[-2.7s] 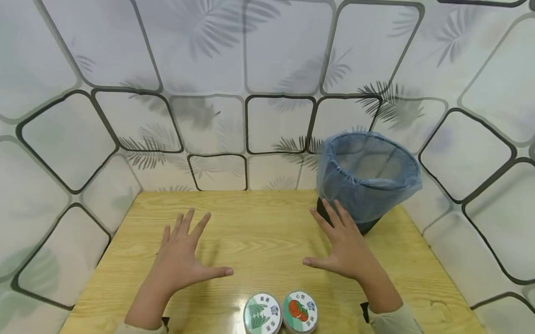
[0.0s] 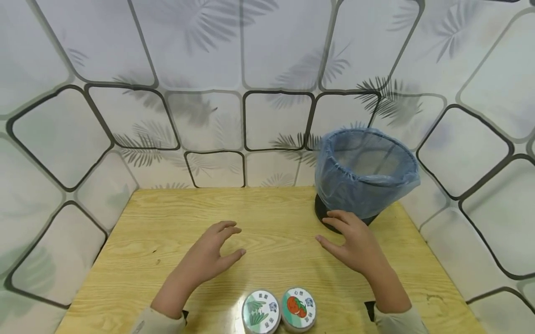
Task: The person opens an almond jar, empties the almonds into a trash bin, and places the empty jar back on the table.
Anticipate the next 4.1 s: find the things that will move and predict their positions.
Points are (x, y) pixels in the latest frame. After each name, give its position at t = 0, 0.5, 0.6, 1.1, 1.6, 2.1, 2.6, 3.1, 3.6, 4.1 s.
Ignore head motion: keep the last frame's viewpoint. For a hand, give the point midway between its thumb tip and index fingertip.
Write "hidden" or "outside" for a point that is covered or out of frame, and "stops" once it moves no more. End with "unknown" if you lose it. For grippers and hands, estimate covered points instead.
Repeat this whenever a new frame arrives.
left hand: (243, 241) (247, 243) (248, 242) (252, 239) (259, 236) (263, 231) (272, 231) (279, 227) (291, 227) (302, 223)
right hand: (319, 230) (323, 229) (324, 229) (324, 228) (331, 223) (339, 216) (359, 205) (366, 196) (374, 186) (378, 185)

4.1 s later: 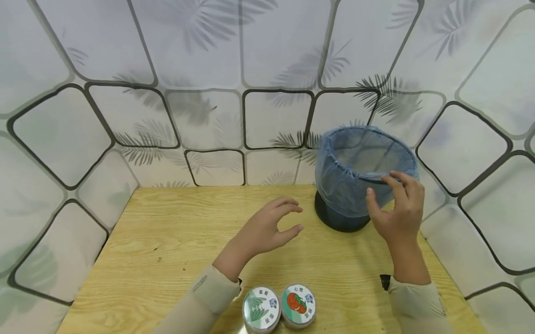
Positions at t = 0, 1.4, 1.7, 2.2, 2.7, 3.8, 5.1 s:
left hand: (302, 220) (334, 180) (339, 170) (355, 164) (361, 158) (359, 165) (354, 167)
right hand: (377, 182) (380, 174) (385, 169) (395, 162) (387, 157) (373, 162) (370, 163)

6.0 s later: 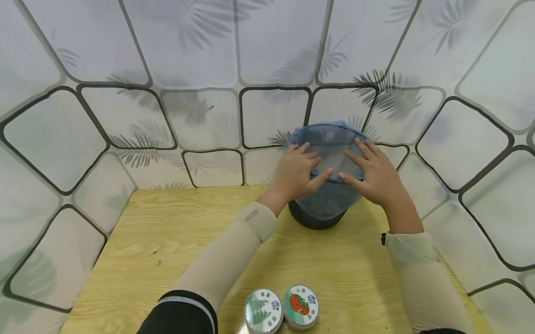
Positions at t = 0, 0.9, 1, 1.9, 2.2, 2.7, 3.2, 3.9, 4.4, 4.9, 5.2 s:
black trash bin with blue liner: (326, 174) (298, 177) (296, 176) (284, 178) (283, 178) (282, 179) (281, 179) (272, 178) stops
left hand: (326, 166) (298, 164) (294, 165) (280, 167) (279, 168) (278, 167) (277, 166) (266, 166) (266, 165) (267, 165) (258, 166)
right hand: (341, 162) (310, 165) (307, 165) (293, 167) (292, 168) (291, 169) (290, 168) (282, 169) (284, 166) (288, 167) (298, 178)

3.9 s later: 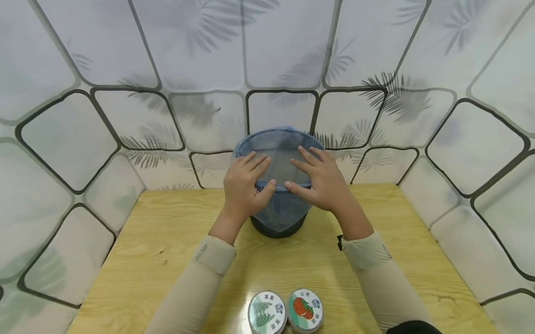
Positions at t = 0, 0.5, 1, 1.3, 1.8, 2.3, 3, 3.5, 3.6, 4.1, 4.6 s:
left hand: (272, 168) (272, 167) (273, 167) (264, 167) (255, 182) (256, 201) (272, 224) (293, 263) (296, 273) (302, 302) (306, 312)
right hand: (288, 170) (289, 168) (294, 169) (304, 180) (318, 202) (324, 224) (320, 261) (321, 279) (320, 283) (314, 293) (312, 298)

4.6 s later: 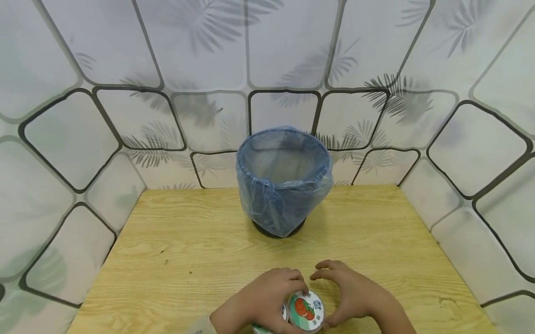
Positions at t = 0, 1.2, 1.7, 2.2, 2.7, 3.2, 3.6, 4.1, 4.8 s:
almond jar with red fruit picture on lid: (306, 312) (307, 312) (307, 311) (305, 302) (307, 295) (306, 286) (307, 283) stops
left hand: (308, 313) (313, 312) (311, 309) (306, 299) (309, 293) (308, 284) (307, 279) stops
right hand: (314, 299) (302, 310) (305, 309) (306, 300) (308, 291) (308, 281) (308, 280) stops

